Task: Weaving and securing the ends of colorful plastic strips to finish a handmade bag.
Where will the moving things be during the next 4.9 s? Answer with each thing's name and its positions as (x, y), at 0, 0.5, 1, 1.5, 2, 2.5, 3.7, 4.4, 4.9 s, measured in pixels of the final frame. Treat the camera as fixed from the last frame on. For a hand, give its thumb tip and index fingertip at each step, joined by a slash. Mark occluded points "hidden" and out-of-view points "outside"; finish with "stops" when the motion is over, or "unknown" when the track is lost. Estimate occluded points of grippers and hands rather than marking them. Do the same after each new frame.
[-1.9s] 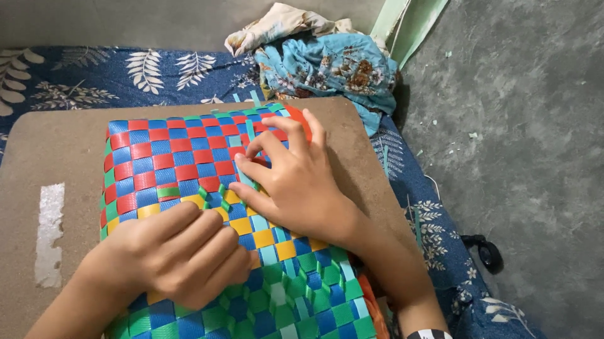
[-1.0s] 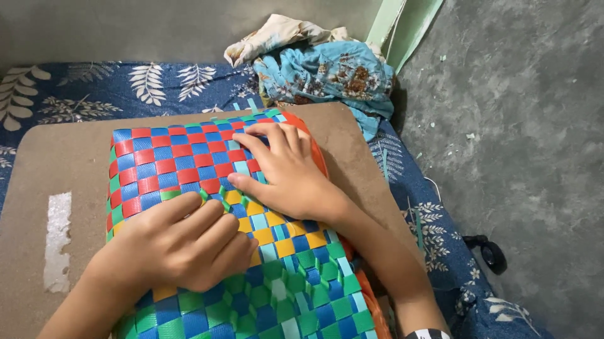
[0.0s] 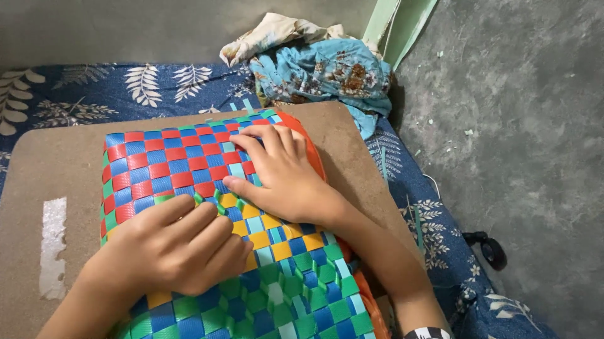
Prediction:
left hand: (258, 246)/(208, 253) (215, 161)/(184, 196) (225, 180)/(217, 145) (225, 180)/(225, 145) (231, 185)/(234, 167) (233, 187)/(232, 168) (233, 190)/(235, 166) stops
right hand: (227, 180)/(231, 140) (226, 179)/(231, 140) (223, 181)/(228, 144) (228, 181)/(228, 145) (224, 187)/(239, 151) (227, 183)/(235, 154) (223, 186)/(232, 154) (231, 183)/(230, 152) (230, 183)/(229, 149)

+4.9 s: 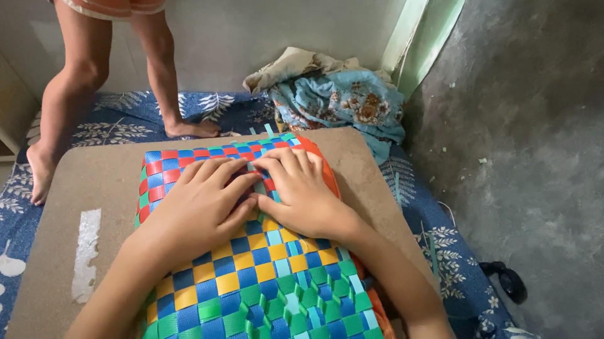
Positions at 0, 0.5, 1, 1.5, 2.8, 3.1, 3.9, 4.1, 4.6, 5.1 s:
multicolored woven plastic bag: (245, 252) (245, 252) (245, 252) (245, 252) (245, 252) (245, 252) (249, 245) (251, 247) (235, 253) (222, 283)
left hand: (256, 201)/(257, 179) (255, 200)/(257, 180) (255, 199)/(255, 177) (256, 200)/(256, 178) (256, 201)/(257, 177) (256, 200)/(257, 177) (263, 162)/(244, 158) (250, 156)/(247, 154) (267, 145)/(265, 136) (300, 187)/(294, 185)
right hand: (253, 196)/(254, 165) (253, 194)/(251, 161) (252, 193)/(247, 159) (252, 194)/(247, 160) (254, 194)/(249, 161) (254, 194)/(249, 161) (251, 194)/(266, 162) (252, 195)/(266, 150) (254, 194)/(271, 151) (218, 301)/(267, 226)

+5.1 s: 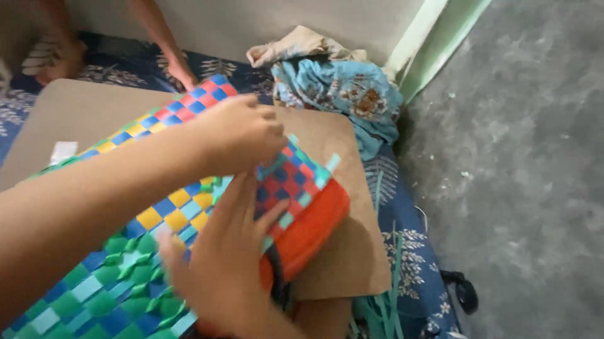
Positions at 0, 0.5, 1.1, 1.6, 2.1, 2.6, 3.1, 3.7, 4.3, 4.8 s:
multicolored woven plastic bag: (175, 221) (168, 257) (168, 246) (160, 247) (165, 245) (162, 243) (164, 238) (170, 236) (167, 234) (164, 228)
light blue plastic strip: hidden (224, 249) (224, 249) (217, 253) (224, 253) (290, 255) (279, 253) (267, 252) (265, 247) (264, 242)
left hand: (271, 152)/(264, 148) (323, 196)/(318, 180) (324, 177)/(301, 178) (319, 187)/(304, 180) (318, 190)/(305, 184) (292, 256)/(282, 246) (279, 260)/(263, 264) (274, 255)/(268, 240) (267, 257)/(263, 261) (257, 254)/(255, 243)
right hand: (167, 236)/(225, 176) (327, 315)/(313, 334) (230, 253)/(281, 245) (254, 243)/(273, 267) (283, 240)/(293, 275) (329, 241)/(330, 264) (272, 337)/(270, 333) outside/(262, 314) outside/(260, 315) (255, 327)/(255, 308)

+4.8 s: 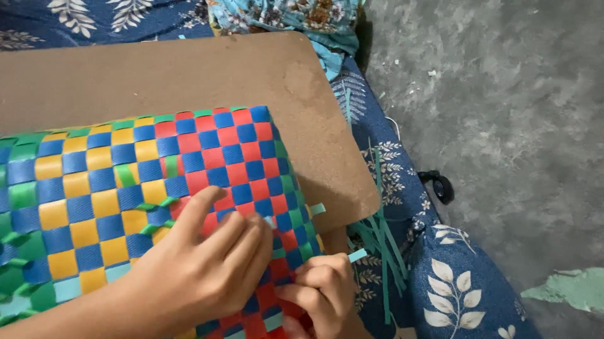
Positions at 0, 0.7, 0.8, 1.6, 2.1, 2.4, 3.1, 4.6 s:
multicolored woven plastic bag: (142, 234) (134, 231) (135, 229) (136, 226) (134, 231) (136, 233) (130, 242) (135, 251)
light blue plastic strip: (269, 222) hidden hidden hidden (203, 253) (208, 252) hidden hidden
left hand: (265, 237)/(258, 226) (255, 239)/(275, 227) (256, 235)/(275, 227) (248, 238)/(245, 229) (240, 259)/(240, 233) (243, 259)/(251, 231) (244, 244)/(243, 244) (259, 241)/(253, 232)

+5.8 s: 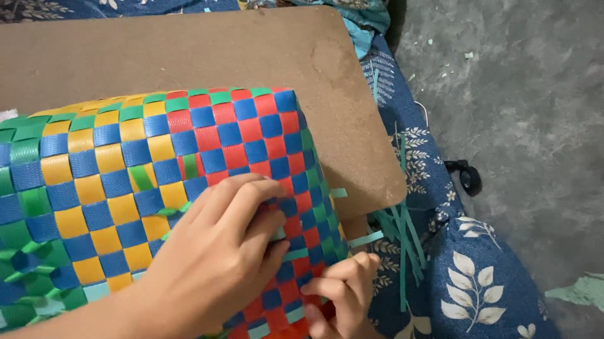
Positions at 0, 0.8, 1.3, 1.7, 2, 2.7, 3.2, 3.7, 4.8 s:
multicolored woven plastic bag: (159, 224) (161, 218) (163, 211) (163, 212) (162, 212) (161, 215) (164, 212) (177, 208) (208, 192)
light blue plastic strip: (277, 234) (274, 224) (273, 220) (276, 213) (273, 216) (289, 212) (300, 210) (303, 202) hidden
left hand: (286, 230)/(276, 221) (286, 222)/(269, 210) (283, 216)/(267, 212) (284, 204)/(265, 223) (283, 206)/(274, 204) (298, 256)/(282, 234) (285, 256)/(286, 225) (272, 250)/(253, 254) (316, 182)/(309, 187)
right hand: (315, 294)/(305, 287) (320, 277)/(304, 276) (325, 275)/(305, 272) (321, 273)/(304, 272) (322, 275)/(304, 270) (322, 277)/(305, 271) (322, 279)/(304, 274) (325, 269)/(304, 262) (333, 274)/(337, 221)

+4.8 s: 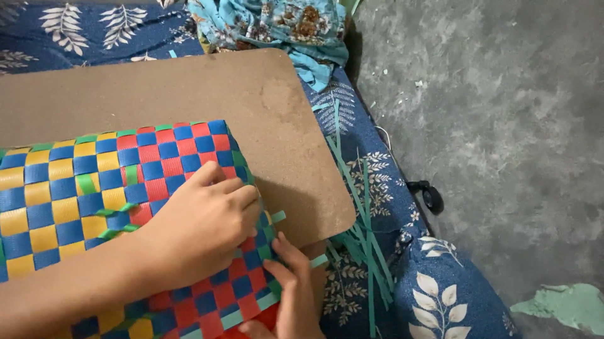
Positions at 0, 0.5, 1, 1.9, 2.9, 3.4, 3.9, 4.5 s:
multicolored woven plastic bag: (123, 240) (122, 243) (111, 219) (89, 216) (52, 230) (7, 230) (31, 221) (47, 217)
light blue plastic strip: hidden hidden (224, 240) hidden (222, 207) (201, 207) (206, 203) (205, 200)
left hand: (243, 220)/(237, 225) (254, 233)/(233, 236) (224, 243)/(228, 235) (227, 212)/(228, 209) (225, 203)/(206, 201) (210, 207)/(189, 206) (206, 193)/(189, 207) (212, 203)/(195, 200)
right hand: (246, 314)/(265, 256) (266, 292)/(257, 270) (258, 289)/(248, 285) (251, 256)/(256, 226) (231, 242)/(231, 215) (200, 281)/(196, 237) (200, 284)/(195, 244) (210, 278)/(203, 246)

